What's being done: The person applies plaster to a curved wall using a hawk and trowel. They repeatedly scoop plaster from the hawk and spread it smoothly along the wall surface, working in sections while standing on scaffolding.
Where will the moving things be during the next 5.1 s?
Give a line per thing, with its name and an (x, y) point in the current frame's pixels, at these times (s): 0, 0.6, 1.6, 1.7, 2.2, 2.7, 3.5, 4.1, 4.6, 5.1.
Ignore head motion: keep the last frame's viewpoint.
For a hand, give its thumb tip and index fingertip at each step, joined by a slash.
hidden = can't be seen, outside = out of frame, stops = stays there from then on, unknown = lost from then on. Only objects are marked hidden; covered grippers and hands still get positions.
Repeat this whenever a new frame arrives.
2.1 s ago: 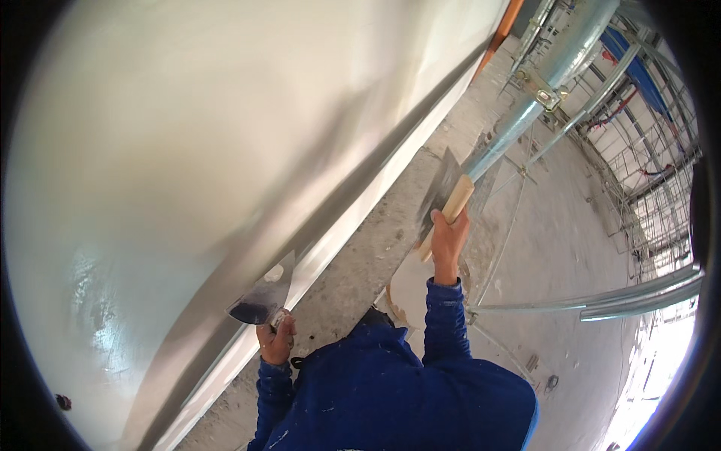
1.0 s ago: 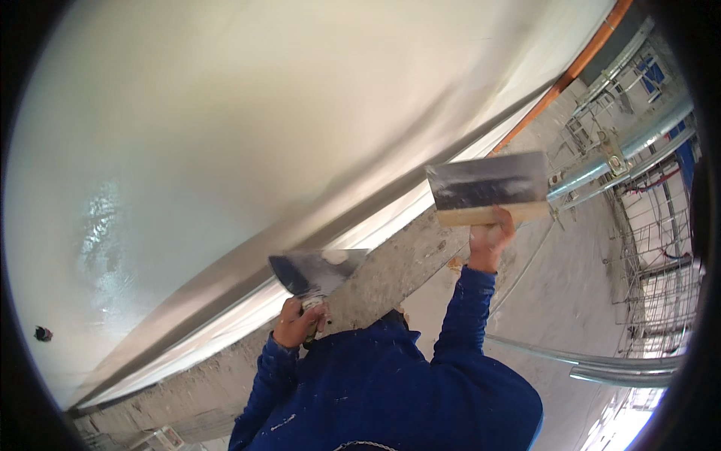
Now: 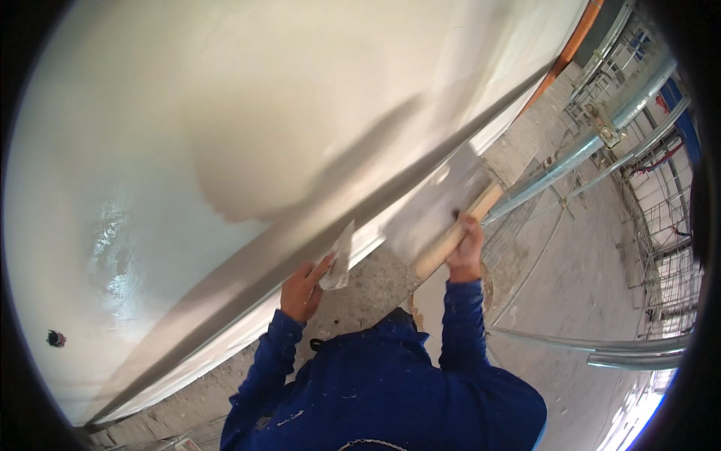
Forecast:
triangular putty knife with yellow-black handle: (335, 265) (316, 281) (329, 274) (314, 263) (338, 266) (343, 276) (336, 275) (334, 272) (336, 280) (316, 287)
rectangular plastering trowel with wooden grip: (443, 212) (437, 134) (399, 265) (396, 251) (435, 224) (497, 111) (497, 108) (491, 115) (463, 121) (393, 184)
left hand: (319, 283)/(331, 255) (317, 303)/(312, 280) (330, 304)/(336, 309) (327, 292)/(332, 282) (315, 287)/(332, 260) (336, 298)/(339, 274) (334, 298)/(337, 273) (333, 295)/(336, 271) (334, 301)/(333, 287) (322, 307)/(320, 300)
right hand: (462, 217)/(454, 210) (424, 155)/(434, 137) (398, 276)/(393, 248) (409, 268)/(402, 246) (446, 232)/(440, 221) (492, 120)/(495, 118) (493, 120)/(497, 115) (485, 127)/(489, 120) (454, 139)/(467, 121) (393, 202)/(405, 178)

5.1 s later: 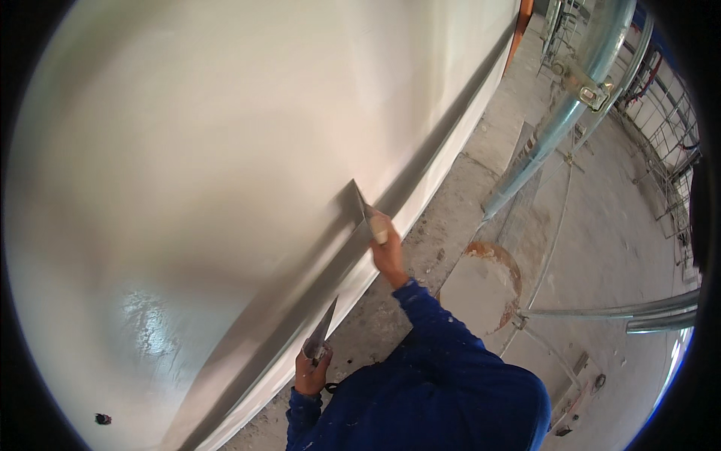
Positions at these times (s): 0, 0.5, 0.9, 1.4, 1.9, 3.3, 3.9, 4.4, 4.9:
triangular putty knife with yellow-black handle: (319, 336) (323, 333) (328, 334) (321, 336) (325, 332) (330, 321) (336, 317) (346, 321) (329, 326)
rectangular plastering trowel with wooden grip: (371, 215) (461, 98) (450, 88) (366, 179) (423, 271) (469, 75) (458, 61) (424, 95) (356, 163)
left hand: (329, 354)/(325, 347) (332, 352)/(327, 346) (335, 350)/(330, 345) (330, 354)/(327, 347) (328, 360)/(338, 356) (332, 341)/(325, 315) (336, 338)/(330, 311) (342, 345)/(338, 315) (332, 346)/(325, 324)
right hand: (376, 234)/(380, 206) (455, 113)/(461, 98) (446, 102)/(449, 85) (372, 205)/(377, 164) (427, 300)/(430, 276) (468, 81)/(471, 78) (455, 71)/(454, 62) (415, 112)/(421, 88) (359, 202)/(360, 157)

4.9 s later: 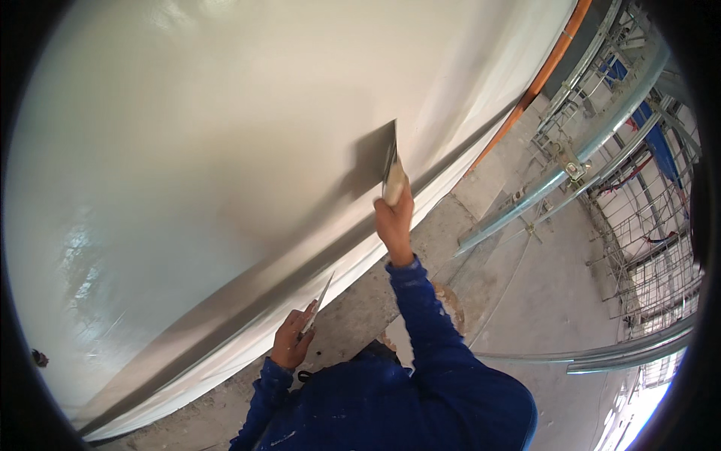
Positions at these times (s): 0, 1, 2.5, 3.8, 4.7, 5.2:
triangular putty knife with yellow-black handle: (315, 310) (412, 323) (401, 355) (518, 318) (428, 332) (484, 333)
rectangular plastering trowel with wooden grip: (392, 169) (495, 343) (476, 345) (519, 332) (489, 352) (546, 352)
left hand: (313, 331)/(313, 308) (418, 346)/(419, 335) (403, 363)/(407, 348) (501, 316)/(530, 302) (427, 351)/(423, 341) (482, 345)/(476, 343)
right hand: (382, 202)/(397, 165) (501, 350)/(495, 328) (483, 345)/(483, 345) (535, 333)/(523, 325) (498, 350)/(497, 349) (557, 356)/(551, 347)

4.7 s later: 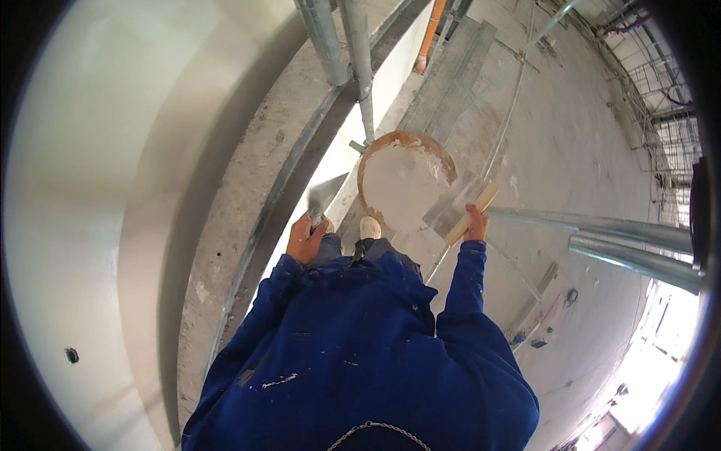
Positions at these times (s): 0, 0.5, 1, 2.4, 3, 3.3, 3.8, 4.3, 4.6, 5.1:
triangular putty knife with yellow-black handle: (321, 201) (352, 195) (404, 331) (376, 449) (424, 420) (461, 371) (397, 422) (380, 432) (374, 436) (383, 436)
rectangular plastering trowel with wooden grip: (460, 210) (519, 214) (515, 303) (433, 449) (453, 394) (438, 430) (447, 442) (451, 428) (446, 435) (447, 426)
left hand: (325, 225)/(321, 213) (339, 214)/(354, 210) (382, 320)/(364, 322) (374, 447)/(364, 432) (421, 413)/(403, 403) (448, 373)/(429, 362) (399, 414)/(386, 394) (381, 423)/(367, 401) (377, 428)/(358, 405) (384, 424)/(363, 406)
right hand: (471, 206)/(472, 204) (538, 224)/(528, 207) (537, 286)/(518, 259) (436, 444)/(429, 433) (450, 400)/(446, 386) (459, 426)/(453, 412) (466, 433)/(467, 416) (464, 427)/(463, 409) (457, 429)/(455, 411) (452, 429)/(449, 411)

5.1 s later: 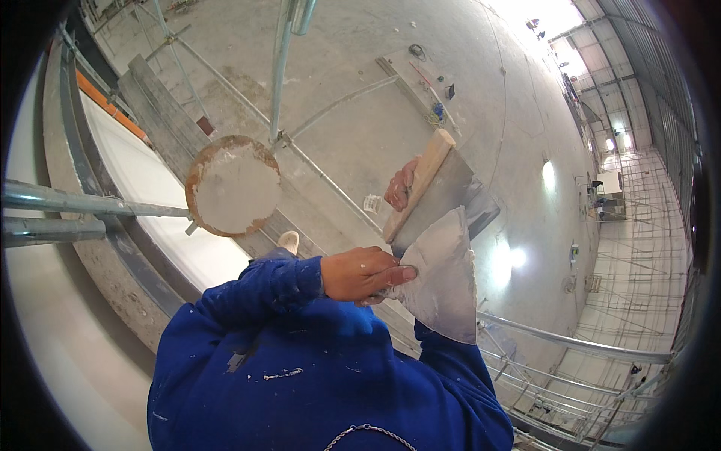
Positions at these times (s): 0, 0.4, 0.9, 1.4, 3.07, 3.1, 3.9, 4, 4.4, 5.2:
triangular putty knife with yellow-black handle: (431, 275) (443, 254) (439, 222) (384, 168) (347, 137) (347, 136) (352, 134) (350, 127) (340, 188) (332, 165)
rectangular plastering trowel with wooden grip: (442, 192) (426, 186) (458, 171) (445, 195) (353, 193) (356, 189) (361, 178) (369, 167) (383, 169) (444, 144)
left hand: (408, 272)/(380, 293) (420, 245)/(382, 279) (413, 219)/(387, 238) (357, 175)/(337, 204) (349, 187)/(349, 163) (351, 188)/(349, 165) (352, 194)/(353, 169) (349, 200)/(352, 173) (335, 216)/(339, 191) (306, 183)/(314, 195)
right hand: (448, 186)/(421, 186) (450, 186)/(423, 185) (443, 180)/(416, 181) (459, 183)/(445, 179) (370, 209)/(356, 174) (373, 206)/(358, 172) (377, 204)/(358, 164) (381, 196)/(364, 157) (388, 186)/(374, 154) (441, 169)/(428, 153)

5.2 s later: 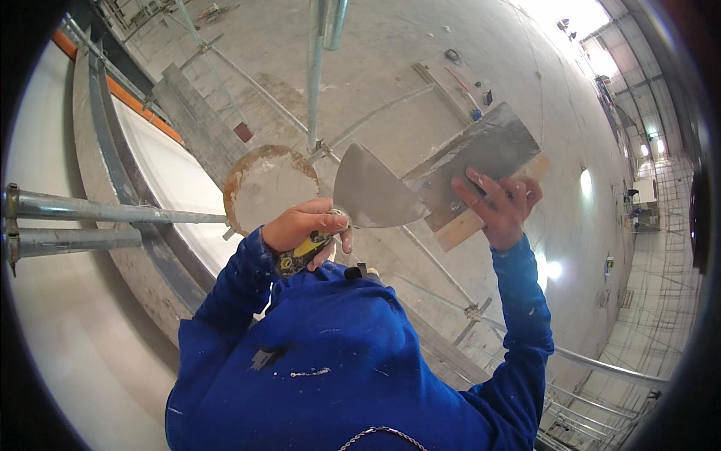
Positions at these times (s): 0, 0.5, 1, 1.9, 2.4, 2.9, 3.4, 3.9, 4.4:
triangular putty knife with yellow-black handle: (365, 197) (388, 215) (426, 192) (382, 217) (457, 231) (479, 225) (477, 228) (457, 268) (459, 270)
rectangular plastering trowel with wooden grip: (478, 175) (480, 207) (471, 265) (530, 303) (530, 283) (497, 278) (488, 271) (496, 251) (501, 250)
left hand: (339, 216)/(348, 225) (363, 215)/(359, 237) (406, 190)/(405, 206) (379, 226)/(376, 231) (448, 253)/(442, 249) (464, 269)/(466, 253) (463, 277)/(459, 257) (462, 274)/(462, 258) (463, 277)/(463, 265)
right hand: (475, 200)/(462, 185) (466, 248)/(455, 237) (477, 283)/(467, 269) (524, 307)/(532, 301) (535, 293)/(537, 286) (500, 295)/(507, 276) (485, 284)/(493, 259) (485, 274)/(501, 246) (488, 276)/(508, 245)

